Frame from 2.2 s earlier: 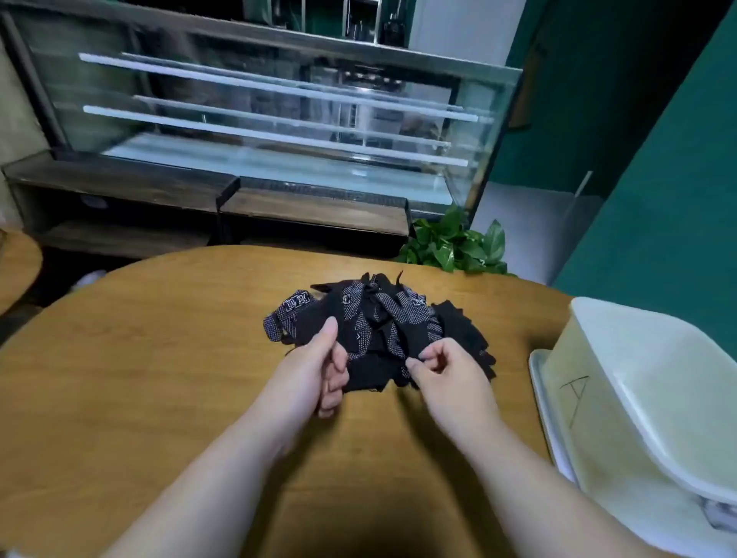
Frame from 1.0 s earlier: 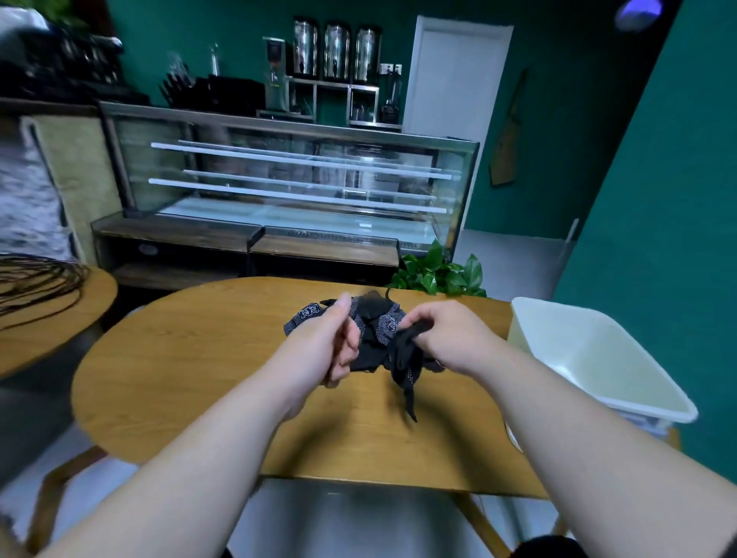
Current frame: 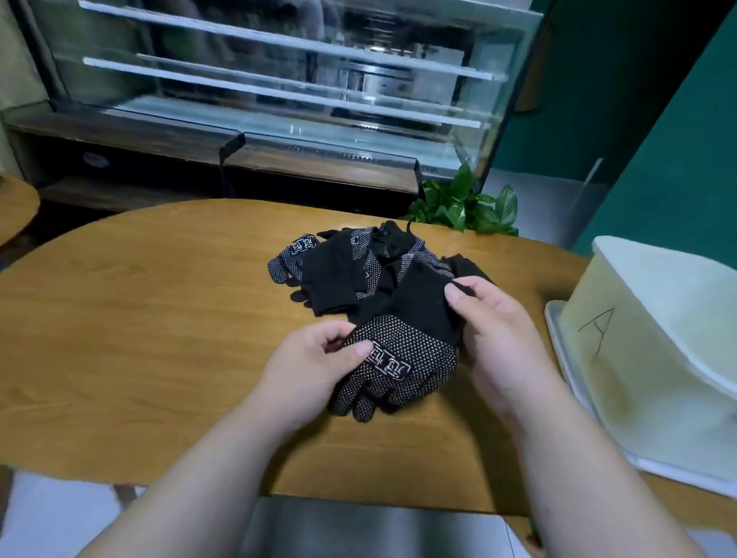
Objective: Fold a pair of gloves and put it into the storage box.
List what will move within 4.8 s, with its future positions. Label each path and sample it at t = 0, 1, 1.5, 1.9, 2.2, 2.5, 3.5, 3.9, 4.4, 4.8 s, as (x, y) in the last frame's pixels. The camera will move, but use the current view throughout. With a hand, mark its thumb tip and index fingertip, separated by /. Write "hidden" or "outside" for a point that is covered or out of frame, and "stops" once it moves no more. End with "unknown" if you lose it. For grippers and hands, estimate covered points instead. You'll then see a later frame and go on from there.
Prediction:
black glove with white grip dots: (405, 345) (433, 341) (425, 341) (392, 303) (372, 395) (378, 404) (388, 416) (385, 419) (379, 417) (376, 415)
left hand: (375, 344)/(372, 353) (416, 390)/(421, 373) (401, 392)/(395, 384) (344, 342)/(349, 308) (337, 367)/(354, 357) (372, 428)/(381, 382) (371, 390)/(369, 355) (359, 389)/(370, 344) (337, 337)/(339, 334) (354, 331)/(340, 344)
right hand: (443, 288)/(430, 292) (483, 287)/(459, 281) (487, 284)/(467, 288) (415, 298)/(412, 295) (391, 443)/(377, 436) (405, 369)/(402, 354) (422, 374)/(427, 360) (389, 370)/(381, 343) (395, 369)/(390, 345) (397, 366)/(391, 344)

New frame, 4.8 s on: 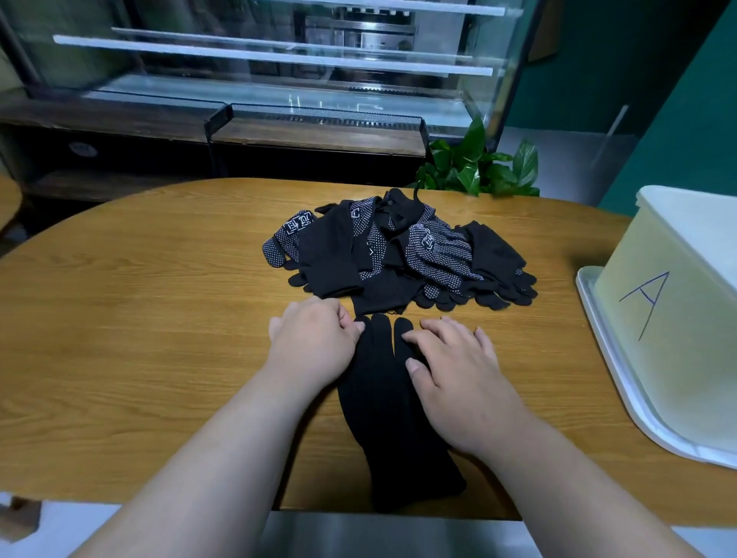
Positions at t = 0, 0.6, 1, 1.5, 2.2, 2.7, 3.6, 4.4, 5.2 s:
black glove with white grip dots: (389, 408) (394, 409) (397, 409) (396, 408) (384, 417) (384, 417) (384, 417) (384, 417) (413, 509)
black glove with white grip dots: (438, 253) (438, 253) (438, 253) (438, 253) (401, 235) (387, 286) (366, 280) (319, 341) (392, 418)
left hand: (360, 315)/(345, 330) (320, 314)/(317, 321) (363, 388)/(362, 355) (360, 368)/(351, 340) (368, 325)/(367, 312) (386, 306)/(367, 266) (349, 314)/(360, 312) (296, 305)/(312, 304) (399, 508)/(415, 479)
right hand: (410, 352)/(402, 328) (438, 333)/(421, 309) (430, 368)/(425, 325) (428, 360)/(426, 357) (400, 249)/(404, 215) (453, 229)/(442, 236) (418, 212)/(423, 227) (397, 353)/(391, 344) (447, 490)/(434, 485)

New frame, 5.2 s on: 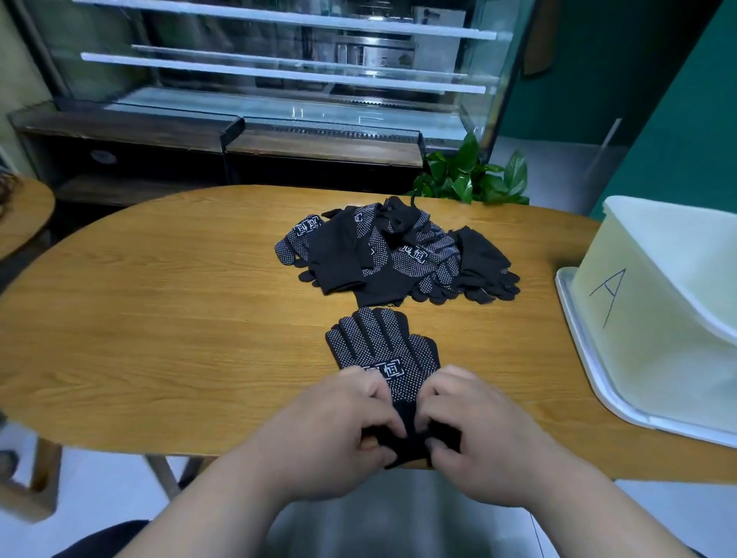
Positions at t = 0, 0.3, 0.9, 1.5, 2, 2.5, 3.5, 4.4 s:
black glove with white grip dots: (405, 453) (403, 454) (427, 349) hidden hidden hidden hidden hidden
black glove with white grip dots: (389, 370) (390, 372) (425, 340) (402, 346) (410, 343) (428, 331) (406, 321) (403, 375)
left hand: (395, 456)/(408, 435) (398, 493)/(412, 435) (403, 344)/(414, 335) (383, 312)/(403, 309) (401, 317)/(395, 324) (416, 290)/(416, 286) (395, 234)/(383, 250) (395, 373)/(400, 355)
right hand: (435, 445)/(424, 440) (422, 460)/(421, 440) (436, 365)/(442, 348) (414, 322)/(437, 287) (434, 323)/(440, 295) (427, 269)/(429, 263) (423, 227)/(425, 228) (420, 407)/(414, 398)

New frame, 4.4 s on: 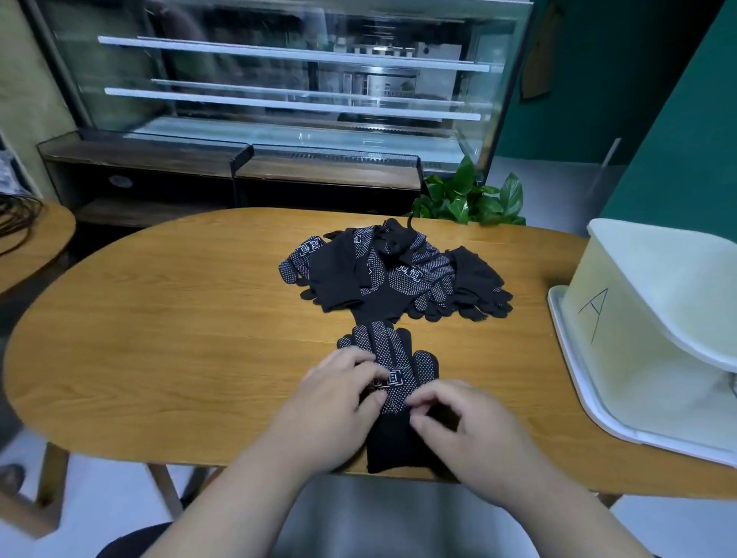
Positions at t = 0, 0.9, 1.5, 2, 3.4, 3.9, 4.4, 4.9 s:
left hand: (388, 387)/(394, 370) (412, 383)/(407, 344) (412, 396)/(414, 347) (411, 397)/(396, 335) (369, 337)/(367, 319) (371, 327)/(376, 320) (346, 329)/(339, 327) (351, 333)/(342, 346)
right hand: (411, 419)/(405, 411) (432, 349)/(441, 358) (402, 330)/(409, 338) (410, 333)/(415, 339) (397, 327)/(402, 335) (395, 328)/(401, 333) (401, 319)/(402, 320) (448, 333)/(447, 341)

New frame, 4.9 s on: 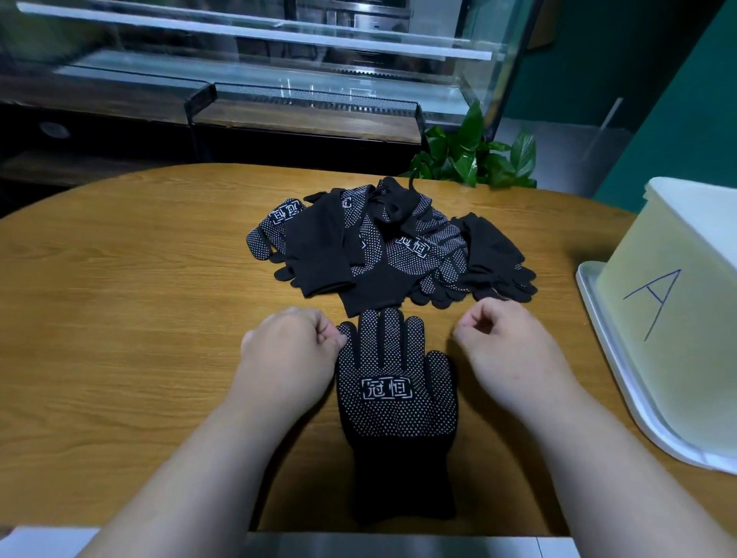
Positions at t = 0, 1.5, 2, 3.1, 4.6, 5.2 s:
left hand: (340, 326)/(328, 344) (354, 327)/(356, 327) (398, 399)/(399, 379) (348, 392)/(398, 392) (367, 317)/(358, 307) (373, 325)/(356, 310)
right hand: (464, 326)/(463, 337) (439, 365)/(443, 345) (426, 369)/(436, 353) (453, 349)/(442, 351) (405, 315)/(420, 318) (388, 309)/(410, 307)

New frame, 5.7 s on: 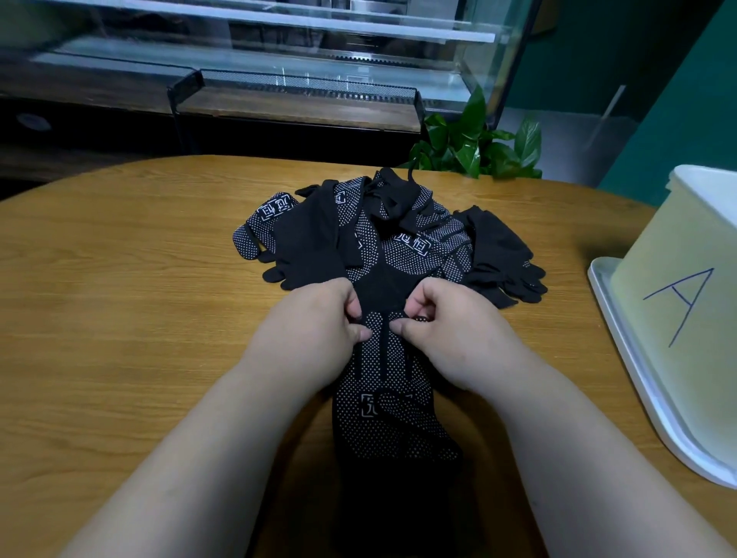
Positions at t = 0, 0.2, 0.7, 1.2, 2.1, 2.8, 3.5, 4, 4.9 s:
black glove with white grip dots: (390, 422) (390, 421) (391, 423) (391, 422) (390, 420) (402, 473) (399, 485) (391, 471) (395, 477)
left hand: (369, 327)/(352, 315) (369, 337)/(356, 309) (379, 327)/(362, 302) (381, 334)/(377, 300) (378, 331)/(383, 295) (399, 455)/(411, 413) (349, 437)/(364, 442) (342, 445)/(349, 422) (326, 410)/(332, 405)
right hand: (389, 321)/(413, 318) (389, 327)/(414, 323) (394, 329)/(419, 327) (396, 328)/(419, 326) (399, 326)/(421, 324) (416, 451)/(430, 434) (428, 486)/(436, 490) (416, 471)/(415, 453) (436, 422)/(462, 428)

